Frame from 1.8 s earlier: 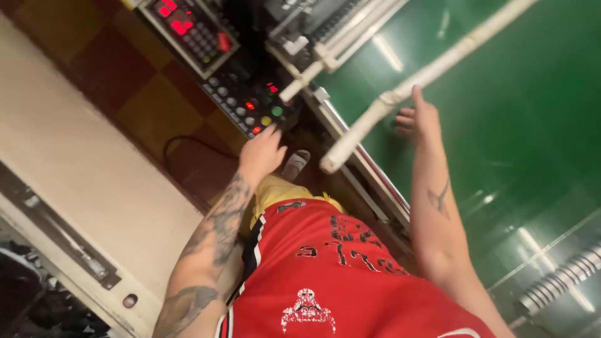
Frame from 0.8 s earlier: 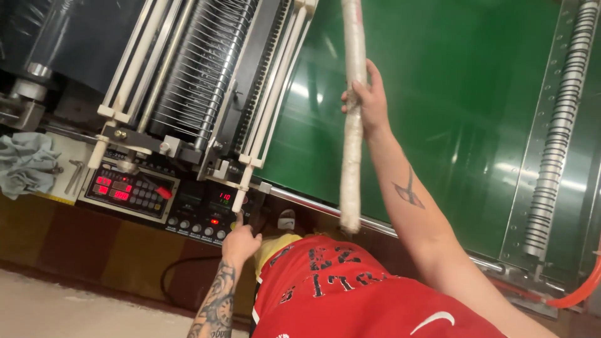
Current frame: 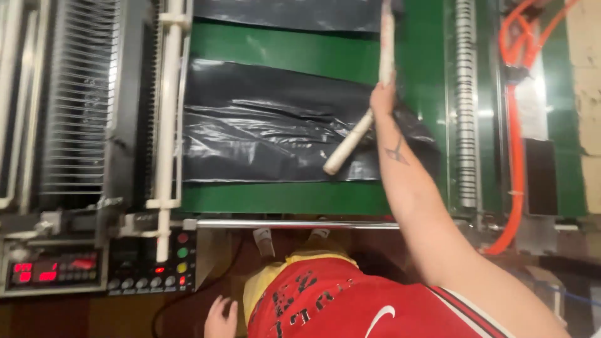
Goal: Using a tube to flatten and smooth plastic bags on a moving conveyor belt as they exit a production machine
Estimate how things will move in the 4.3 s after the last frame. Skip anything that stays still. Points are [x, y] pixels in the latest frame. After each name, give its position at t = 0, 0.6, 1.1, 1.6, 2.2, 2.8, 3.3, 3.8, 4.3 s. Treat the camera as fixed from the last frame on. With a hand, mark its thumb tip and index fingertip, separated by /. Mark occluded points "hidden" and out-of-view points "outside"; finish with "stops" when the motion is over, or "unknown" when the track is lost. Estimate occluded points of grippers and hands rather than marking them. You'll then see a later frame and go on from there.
long white wrapped tube: [385, 84] [302, 98] [250, 124] [182, 99] [348, 77] [297, 141] [182, 114] [309, 73] [340, 105]
left hand: [236, 302]/[230, 297] [324, 147]/[301, 126] [261, 200]/[243, 187] [198, 133]/[172, 113] [355, 92]/[343, 78] [293, 182]/[278, 164] [199, 142]/[175, 126] [312, 77]/[302, 58] [345, 108]/[342, 95]
right hand: [381, 83]/[394, 69] [313, 183]/[322, 132] [355, 187]/[363, 172] [362, 195]/[368, 176] [367, 192]/[369, 188] [359, 193]/[366, 176] [359, 197]/[364, 179] [365, 192]/[367, 182] [372, 189]/[375, 186]

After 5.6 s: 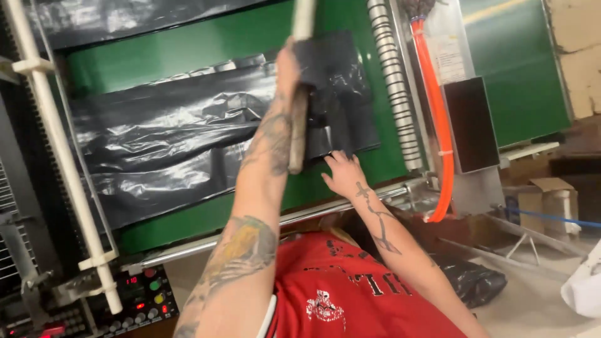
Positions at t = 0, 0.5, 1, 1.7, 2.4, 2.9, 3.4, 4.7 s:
long white wrapped tube: [300, 39] [215, 145] [90, 157] [305, 47] [150, 173] [70, 108] [303, 31] [116, 80]
left hand: [298, 48]/[301, 41] [223, 172]/[202, 154] [123, 178]/[85, 170] [302, 55]/[297, 38] [176, 201]/[147, 191] [107, 132]/[70, 116] [306, 32]/[295, 19] [144, 100]/[112, 84]
right hand: [323, 173]/[327, 159] [313, 173]/[316, 153] [312, 174]/[317, 155] [320, 175]/[319, 162] [309, 177]/[315, 155] [311, 178]/[315, 157] [318, 178]/[322, 163] [314, 176]/[317, 157]

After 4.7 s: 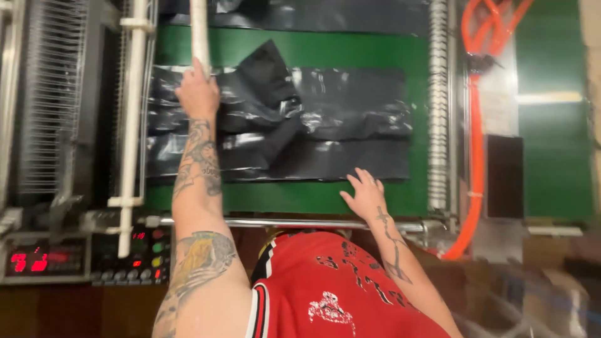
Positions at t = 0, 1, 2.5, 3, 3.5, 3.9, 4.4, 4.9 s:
long white wrapped tube: [201, 58] [275, 103] [260, 118] [152, 121] [280, 63] [337, 85] [194, 151] [163, 99]
left hand: [216, 82]/[197, 60] [267, 105]/[252, 108] [266, 144]/[262, 131] [170, 148]/[142, 135] [289, 76]/[276, 64] [342, 88]/[335, 77] [212, 172]/[192, 161] [179, 108]/[153, 95]
right hand: [343, 193]/[349, 176] [337, 192]/[345, 176] [337, 189]/[342, 176] [335, 191]/[345, 175] [339, 192]/[346, 180] [342, 183]/[348, 183] [337, 179]/[346, 165] [344, 187]/[350, 171]

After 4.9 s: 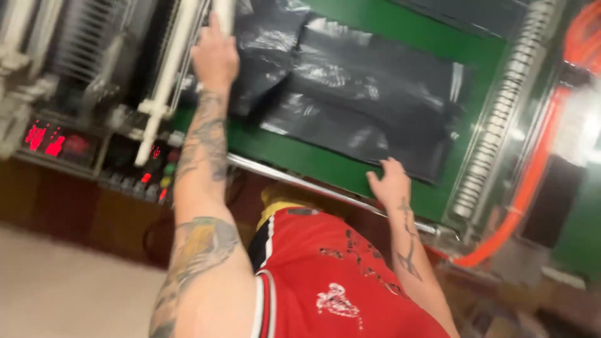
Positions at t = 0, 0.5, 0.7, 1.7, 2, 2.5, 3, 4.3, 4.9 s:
long white wrapped tube: [222, 21] [436, 73] [415, 68] [262, 95] [290, 66] [288, 79] [275, 72] [382, 36] [353, 70]
left hand: [234, 37]/[213, 12] [436, 73]/[435, 61] [414, 69]/[411, 59] [272, 119]/[255, 107] [272, 134]/[258, 109] [273, 139]/[265, 115] [263, 135]/[251, 111] [381, 54]/[373, 34] [349, 85]/[350, 67]
right hand: [370, 173]/[381, 160] [372, 187]/[377, 184] [371, 182]/[376, 180] [371, 174]/[380, 170] [376, 194]/[379, 201] [359, 205]/[380, 194] [350, 199]/[371, 199] [343, 201]/[366, 205] [358, 174]/[370, 173]

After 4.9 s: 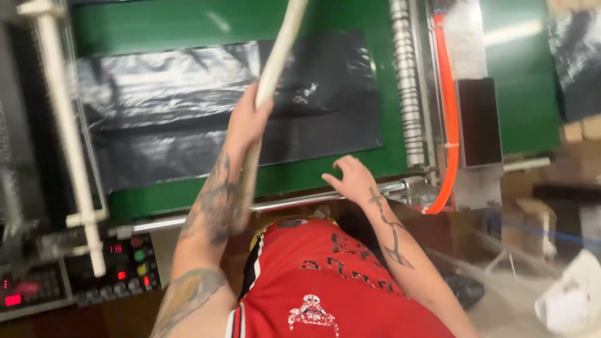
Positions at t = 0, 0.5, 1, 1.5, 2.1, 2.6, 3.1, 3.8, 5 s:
long white wrapped tube: [267, 86] [203, 153] [117, 127] [191, 49] [259, 89] [108, 107] [149, 42] [239, 106] [285, 11]
left hand: [270, 103]/[262, 84] [223, 190]/[199, 179] [148, 153]/[115, 138] [205, 67]/[185, 45] [264, 105]/[255, 87] [140, 141]/[104, 122] [170, 68]/[142, 43] [244, 135]/[227, 113] [281, 38]/[265, 22]
right hand: [324, 176]/[334, 168] [313, 164]/[317, 142] [315, 168]/[319, 146] [318, 170]/[320, 150] [320, 155]/[324, 149] [313, 167]/[321, 143] [316, 167]/[322, 145] [317, 154]/[324, 151] [315, 171]/[319, 148]

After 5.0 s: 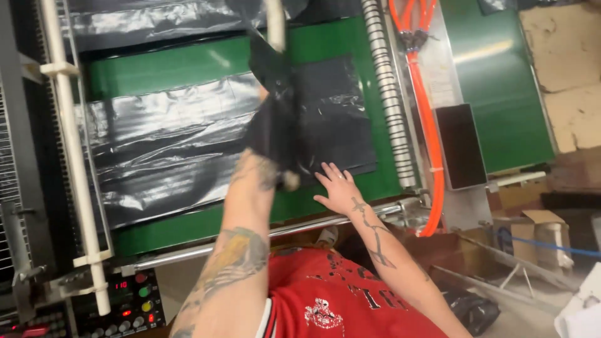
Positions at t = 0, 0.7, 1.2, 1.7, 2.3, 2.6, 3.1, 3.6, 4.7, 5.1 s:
long white wrapped tube: [278, 52] [190, 166] [86, 128] [294, 69] [199, 166] [121, 166] [146, 97] [300, 73] [118, 103] [313, 77]
left hand: [276, 75]/[261, 62] [204, 205]/[183, 189] [116, 156]/[84, 138] [295, 75]/[284, 63] [211, 198]/[190, 182] [150, 190]/[119, 177] [167, 112]/[141, 96] [304, 76]/[297, 63] [144, 127]/[117, 110] [314, 84]/[310, 69]
right hand: [315, 198]/[318, 175] [312, 188]/[317, 173] [314, 197]/[320, 172] [317, 197]/[324, 181] [311, 193]/[317, 175] [311, 200]/[317, 176] [315, 199]/[317, 177] [313, 197]/[319, 179] [313, 201]/[319, 177] [318, 200]/[328, 192]

